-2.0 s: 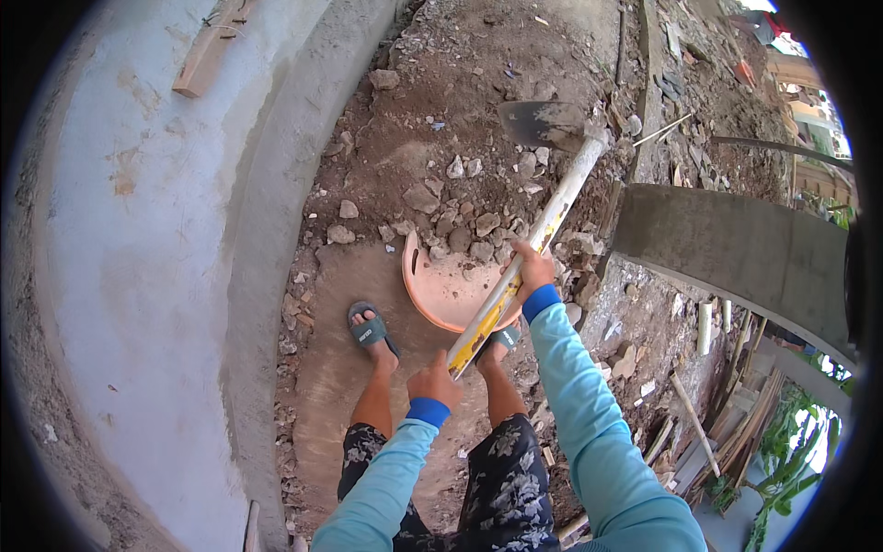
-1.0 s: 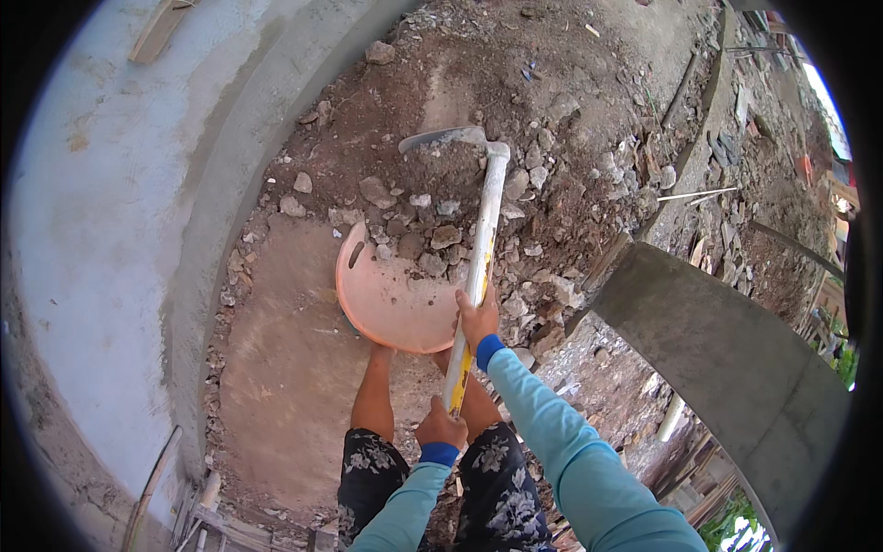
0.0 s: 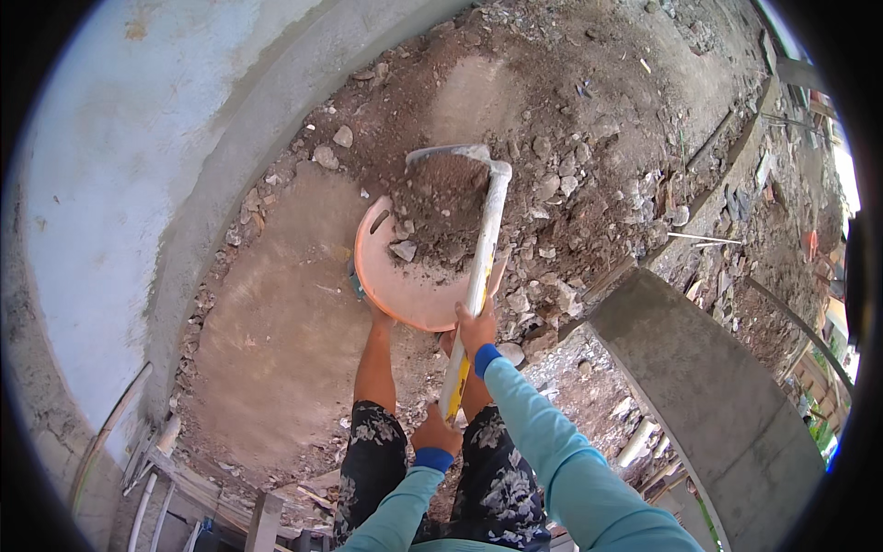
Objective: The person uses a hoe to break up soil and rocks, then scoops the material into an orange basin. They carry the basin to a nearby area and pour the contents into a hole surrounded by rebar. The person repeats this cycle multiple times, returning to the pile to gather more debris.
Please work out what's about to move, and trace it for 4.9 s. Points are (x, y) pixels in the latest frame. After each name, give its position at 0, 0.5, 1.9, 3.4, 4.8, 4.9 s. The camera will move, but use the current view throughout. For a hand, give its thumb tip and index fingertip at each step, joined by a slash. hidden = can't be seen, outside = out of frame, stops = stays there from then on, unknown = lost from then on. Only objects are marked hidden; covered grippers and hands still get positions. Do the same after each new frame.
hoe with white and yellow handle: (484, 255) (564, 223) (506, 122) (519, 55) hidden hidden
orange plastic scoop basin: (425, 269) (425, 269) (411, 268) (485, 333) (198, 524) (200, 526)
left hand: (454, 427)/(436, 413) (493, 370)/(479, 350) (365, 286)/(362, 289) (420, 358)/(411, 357) outside/(228, 551) outside
right hand: (459, 306)/(476, 297) (534, 244)/(556, 237) (599, 117)/(577, 120) (563, 343)/(561, 324) (163, 528)/(170, 528) (166, 527)/(171, 526)

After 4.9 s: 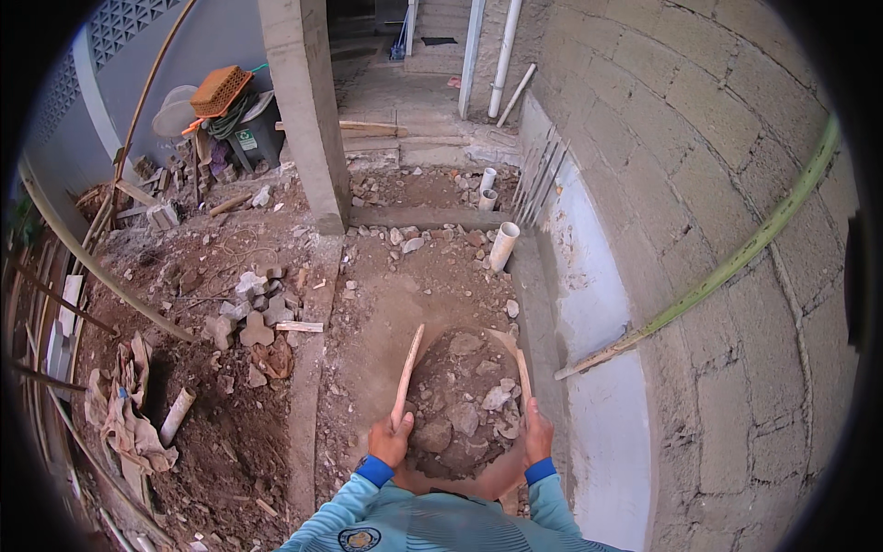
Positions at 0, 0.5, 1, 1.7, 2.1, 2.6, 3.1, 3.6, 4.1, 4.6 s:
orange plastic scoop basin: (462, 411) (439, 251) (408, 194) (437, 184) (483, 183) (456, 175) (468, 174) (462, 178) (476, 185) (478, 167)
left hand: (410, 415)/(402, 427) (397, 249)/(395, 265) (367, 181)/(371, 192) (365, 179)/(369, 184) (263, 137)/(258, 146) (264, 133)/(258, 142) (266, 135)/(260, 144) (258, 135)/(252, 144) (292, 195)/(285, 204) (357, 171)/(358, 176)
right hand: (535, 403)/(524, 426) (494, 240)/(489, 262) (431, 168)/(439, 187) (477, 158)/(471, 164) (518, 163)/(516, 169) (492, 165)/(490, 168) (499, 159)/(498, 169) (495, 168)/(487, 175) (502, 167)/(501, 185) (502, 158)/(504, 172)

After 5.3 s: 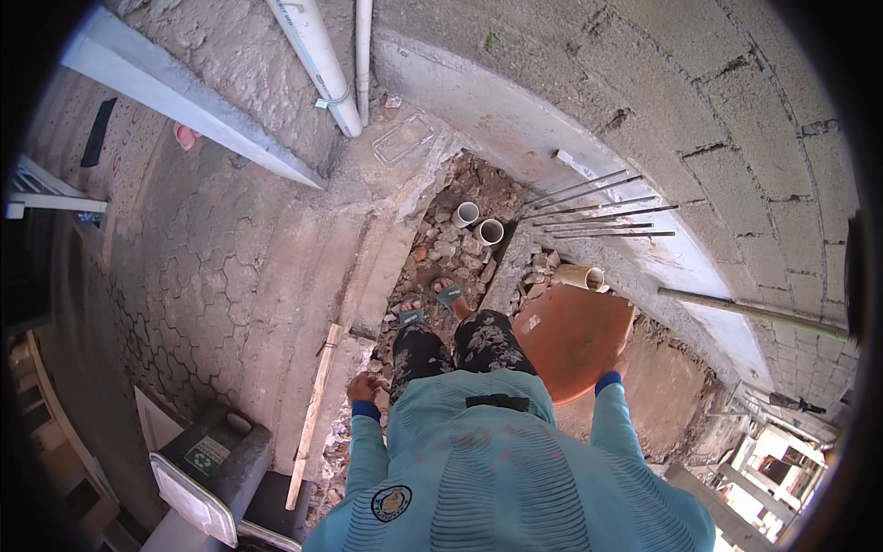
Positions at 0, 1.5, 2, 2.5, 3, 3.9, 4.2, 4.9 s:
orange plastic scoop basin: (570, 339) (457, 465) (485, 465) (479, 448) (535, 459) (607, 461) (656, 456) (724, 394)
left hand: (361, 371)/(364, 370) (451, 259)/(444, 261) (569, 303)/(564, 301) (633, 334)/(628, 334) (606, 340)/(600, 336) (688, 360)/(684, 358) (699, 372)/(693, 370) (727, 384)/(721, 383)
right hand: (615, 344)/(611, 356) (468, 488)/(444, 484) (477, 496)/(460, 488) (465, 469)/(449, 454) (530, 473)/(510, 472) (600, 476)/(591, 481) (646, 472)/(644, 468) (720, 436)/(714, 436)

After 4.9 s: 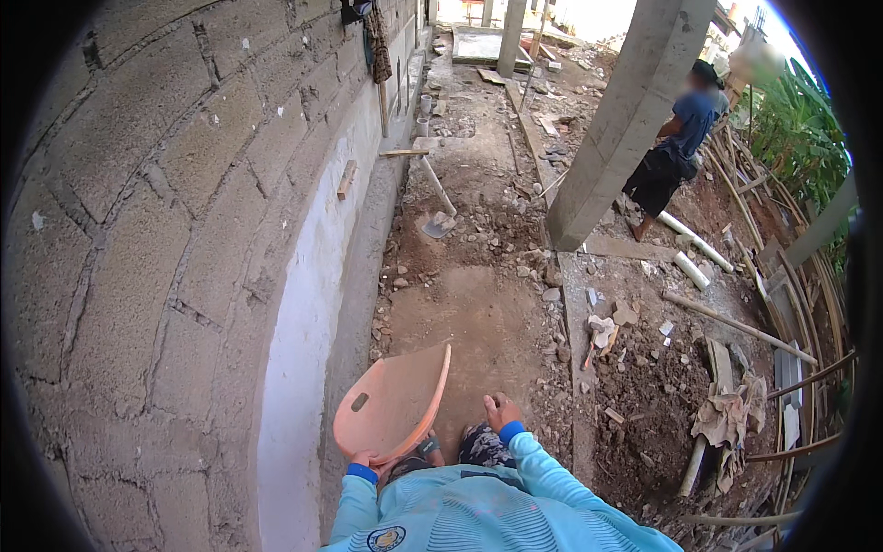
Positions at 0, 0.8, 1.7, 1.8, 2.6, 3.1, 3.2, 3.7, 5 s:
orange plastic scoop basin: (393, 404) (376, 371) (363, 339) (365, 338) (442, 381) (401, 348) (398, 329) (437, 309) (442, 249)
left hand: (371, 452)/(376, 449) (369, 371)/(376, 369) (361, 340)/(367, 338) (364, 340)/(371, 338) (447, 373)/(449, 368) (412, 351)/(417, 351) (401, 332)/(407, 333) (414, 291)/(411, 298) (452, 190)/(451, 198)
right hand: (486, 397)/(491, 400) (530, 264)/(527, 276) (491, 212)/(493, 228) (492, 213)/(494, 229) (450, 190)/(457, 200) (487, 213)/(490, 224) (470, 225)/(478, 236) (480, 302)/(481, 308) (440, 199)/(441, 203)

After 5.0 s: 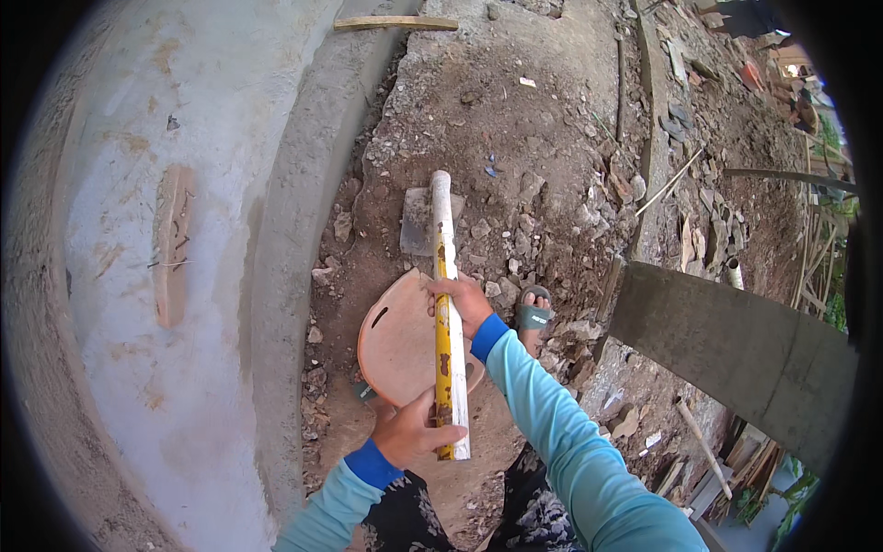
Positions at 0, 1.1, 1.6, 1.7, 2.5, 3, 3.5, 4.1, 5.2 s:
hoe with white and yellow handle: (446, 276) (501, 295) (513, 177) (499, 139) (515, 228) (451, 201) (494, 269) (470, 388) (488, 403)
left hand: (466, 424)/(458, 382) (540, 443)/(520, 437) (502, 311)/(485, 302) (484, 246)/(472, 237) (498, 377)/(481, 364) (457, 327)/(442, 318) (512, 420)/(495, 415) (460, 510)/(449, 504) (499, 533)/(482, 528)
right hand: (436, 281)/(438, 273) (496, 338)/(505, 325) (497, 186)/(501, 191) (487, 133)/(489, 141) (495, 262)/(504, 260) (439, 214)/(450, 212) (484, 317)/(492, 311) (462, 415)/(471, 410) (482, 443)/(490, 434)

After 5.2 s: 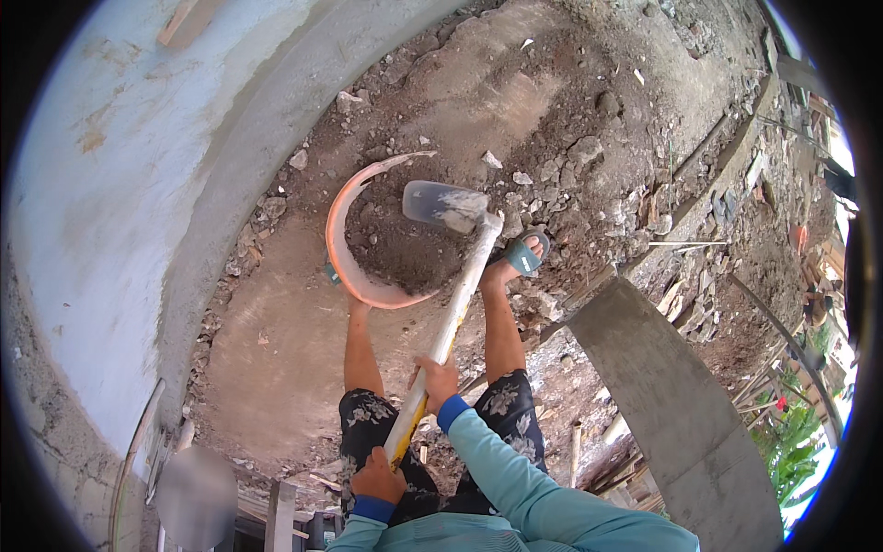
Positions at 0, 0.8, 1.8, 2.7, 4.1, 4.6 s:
hoe with white and yellow handle: (453, 315) (590, 90) (590, 90) (590, 90) hidden hidden
orange plastic scoop basin: (393, 232) (379, 235) (419, 284) (326, 468) (226, 513) (212, 507)
left hand: (396, 467)/(381, 454) (346, 253)/(338, 247) (388, 268)/(372, 271) (303, 536)/(307, 521) (243, 545)/(244, 539) (222, 534)/(224, 530)
right hand: (419, 357)/(429, 351) (570, 171)/(567, 168) (490, 315)/(486, 309) outside/(314, 520) (203, 527)/(204, 517) (192, 519)/(194, 512)

